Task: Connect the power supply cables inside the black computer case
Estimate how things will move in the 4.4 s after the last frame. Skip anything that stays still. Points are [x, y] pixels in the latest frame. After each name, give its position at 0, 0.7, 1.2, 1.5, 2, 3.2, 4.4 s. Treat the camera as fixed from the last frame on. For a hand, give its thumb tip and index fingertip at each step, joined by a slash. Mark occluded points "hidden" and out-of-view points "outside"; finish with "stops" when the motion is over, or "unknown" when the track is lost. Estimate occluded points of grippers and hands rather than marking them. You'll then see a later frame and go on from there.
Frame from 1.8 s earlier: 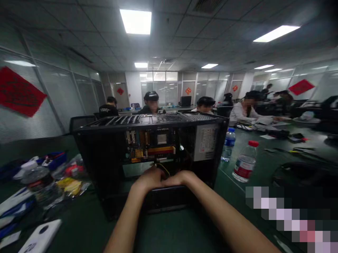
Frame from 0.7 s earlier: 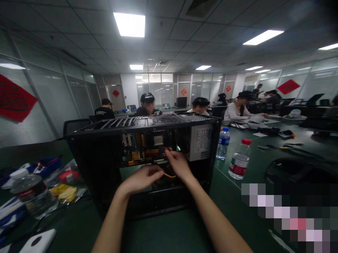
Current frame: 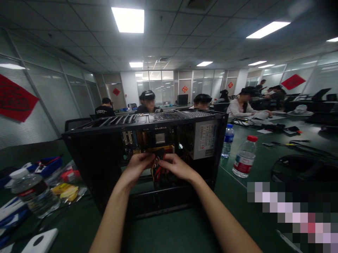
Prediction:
left hand: [156, 156]/[157, 160] [157, 154]/[160, 157] [157, 152]/[159, 159] [157, 154]/[162, 155] [157, 167]/[157, 174] [155, 163]/[153, 167] [157, 166]/[157, 172]
right hand: [158, 162]/[158, 167] [158, 161]/[159, 167] [157, 161]/[158, 167] [158, 158]/[159, 166] [163, 161]/[168, 169] stops

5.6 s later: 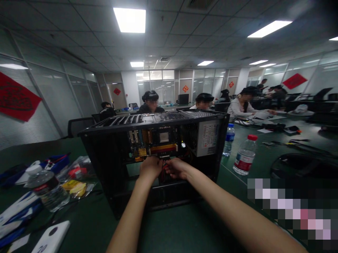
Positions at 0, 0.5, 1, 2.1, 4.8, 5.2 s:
multicolored power cable bundle with black connector: [164, 167] [165, 167] [165, 167] [162, 160] [167, 167] [164, 170]
left hand: [162, 161]/[160, 166] [162, 160]/[160, 165] [162, 160]/[160, 165] [162, 161]/[164, 159] [164, 175]/[169, 173] [163, 156]/[166, 152]
right hand: [167, 162]/[166, 166] [166, 161]/[165, 165] [166, 160]/[165, 164] [163, 157]/[163, 159] unknown

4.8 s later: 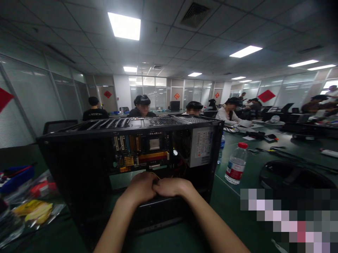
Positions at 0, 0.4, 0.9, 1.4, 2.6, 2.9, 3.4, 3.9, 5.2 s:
multicolored power cable bundle with black connector: [157, 179] [154, 184] [174, 168] [172, 166] [168, 168] [167, 172] [173, 172] [173, 173] [156, 179]
left hand: [154, 190]/[160, 186] [153, 167]/[157, 162] [158, 209]/[167, 188] [168, 169]/[171, 162] [165, 177]/[170, 181] [159, 175]/[164, 177] [166, 177]/[170, 182] [161, 176]/[165, 183] [150, 173]/[151, 179]

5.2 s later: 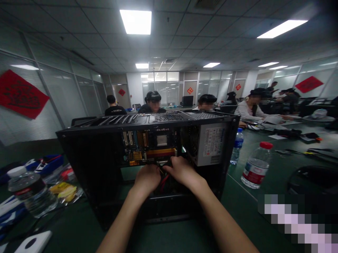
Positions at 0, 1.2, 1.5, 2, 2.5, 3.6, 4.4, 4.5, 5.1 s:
left hand: [157, 168]/[158, 174] [157, 167]/[157, 172] [157, 167]/[157, 171] [158, 168]/[155, 170] [167, 172]/[160, 175] [163, 172]/[158, 182] [162, 172]/[158, 182] [162, 172]/[158, 182] [162, 171]/[160, 180]
right hand: [165, 167]/[170, 167] [164, 166]/[168, 166] [164, 166]/[169, 167] [165, 164]/[167, 170] [164, 159]/[165, 165] [166, 162]/[166, 168] [169, 167]/[167, 170] stops

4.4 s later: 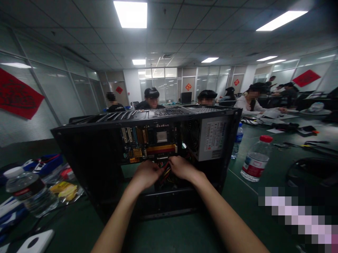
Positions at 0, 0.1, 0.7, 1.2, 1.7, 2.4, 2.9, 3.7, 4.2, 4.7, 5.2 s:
multicolored power cable bundle with black connector: [166, 170] [166, 170] [166, 170] [166, 170] [166, 170] [167, 170] [168, 170] [163, 167] [159, 167] [167, 176] [166, 174]
left hand: [163, 169]/[159, 179] [163, 169]/[159, 179] [163, 168]/[161, 176] [163, 168]/[160, 174] [161, 168]/[157, 172] [161, 168]/[160, 169] [163, 168]/[159, 170] [162, 171]/[160, 173] [159, 171]/[156, 173] [165, 171]/[163, 175] [166, 171]/[164, 175]
right hand: [170, 164]/[167, 166] [170, 164]/[168, 167] [170, 162]/[168, 166] [170, 163]/[167, 165] [169, 163]/[167, 165] [170, 160]/[171, 164] [170, 161]/[170, 165] [165, 160]/[166, 166] [162, 169]/[160, 172] unknown

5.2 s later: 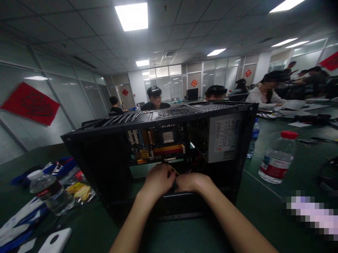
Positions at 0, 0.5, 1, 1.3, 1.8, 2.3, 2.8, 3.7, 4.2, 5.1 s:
multicolored power cable bundle with black connector: [175, 175] [168, 166] [179, 165] [174, 167] [172, 166] [174, 164] [173, 164] [171, 162] stops
left hand: [174, 173]/[172, 177] [157, 150]/[161, 149] [156, 162]/[154, 166] [155, 156]/[155, 148] [168, 157]/[164, 141] [166, 157]/[163, 138] [165, 157]/[163, 141] [165, 150]/[158, 138] [164, 149]/[163, 143] [165, 150]/[165, 143]
right hand: [175, 192]/[178, 192] [165, 154]/[168, 164] [172, 138]/[173, 152] [171, 142]/[170, 157] [166, 153]/[171, 157] [169, 149]/[168, 155] [166, 149]/[166, 156] [167, 147]/[164, 156] [166, 147]/[162, 151] [166, 151]/[171, 161]

